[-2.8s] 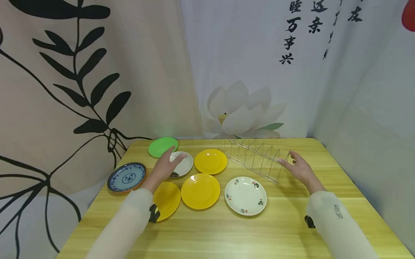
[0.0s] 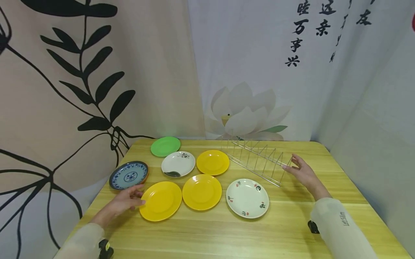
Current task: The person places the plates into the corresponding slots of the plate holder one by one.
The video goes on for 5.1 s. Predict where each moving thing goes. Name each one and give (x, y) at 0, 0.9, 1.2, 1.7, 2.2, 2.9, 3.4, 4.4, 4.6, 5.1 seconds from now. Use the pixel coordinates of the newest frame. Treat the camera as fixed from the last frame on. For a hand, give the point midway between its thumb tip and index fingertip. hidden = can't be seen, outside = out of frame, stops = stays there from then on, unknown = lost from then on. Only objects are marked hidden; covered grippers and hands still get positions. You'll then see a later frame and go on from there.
yellow plastic plate: (161, 201) (160, 200) (160, 200) (156, 191) (171, 171) (210, 155) (233, 150) (267, 145) (270, 146) (275, 151)
left hand: (141, 193) (143, 194) (143, 193) (138, 186) (152, 166) (191, 150) (215, 143) (252, 137) (256, 138) (263, 141)

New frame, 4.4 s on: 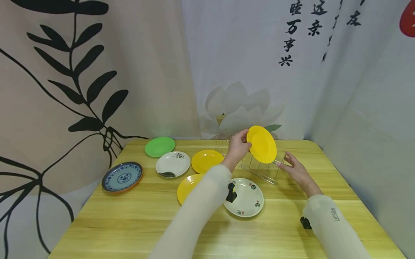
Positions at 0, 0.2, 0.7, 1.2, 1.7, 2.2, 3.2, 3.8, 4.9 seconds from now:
yellow plastic plate: (262, 144) (264, 145) (270, 149) (276, 154) (277, 160) stops
left hand: (246, 137) (250, 137) (258, 140) (266, 144) (256, 144) (233, 143) (180, 162) (171, 176) (176, 185)

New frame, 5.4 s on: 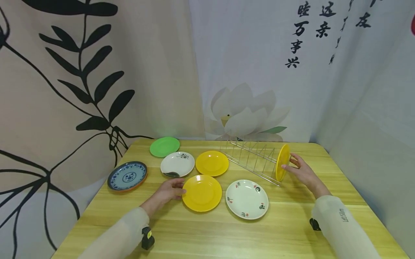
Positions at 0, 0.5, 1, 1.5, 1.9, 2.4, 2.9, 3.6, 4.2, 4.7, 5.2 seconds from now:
yellow plastic plate: (202, 193) (203, 193) (203, 193) (201, 190) (202, 180) (213, 170) (230, 156) (248, 144) (262, 145) (269, 147) (274, 160)
left hand: (182, 186) (183, 187) (184, 187) (182, 182) (183, 173) (195, 161) (211, 149) (230, 136) (248, 137) (258, 138) (258, 143)

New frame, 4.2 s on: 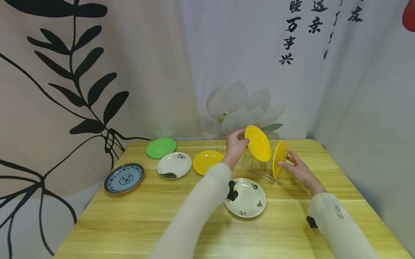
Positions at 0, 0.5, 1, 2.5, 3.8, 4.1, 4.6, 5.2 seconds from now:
yellow plastic plate: (258, 143) (265, 145) (270, 157) stops
left hand: (244, 135) (254, 136) (254, 141) (210, 154) (193, 169) (193, 167) (197, 165) (198, 166)

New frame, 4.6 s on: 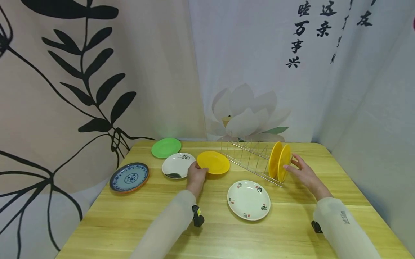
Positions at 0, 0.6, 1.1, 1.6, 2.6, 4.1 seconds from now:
yellow plastic plate: (213, 163) (215, 164) (217, 165) (218, 164) (216, 164) (243, 142)
left hand: (201, 166) (202, 167) (201, 165) (203, 162) (199, 160) (228, 135)

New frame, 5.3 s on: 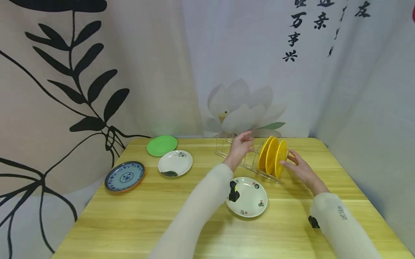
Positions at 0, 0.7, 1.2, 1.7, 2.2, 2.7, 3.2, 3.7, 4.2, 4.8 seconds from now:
left hand: (248, 137) (237, 145) (218, 166) (218, 185) (221, 189) (222, 189) (224, 190) stops

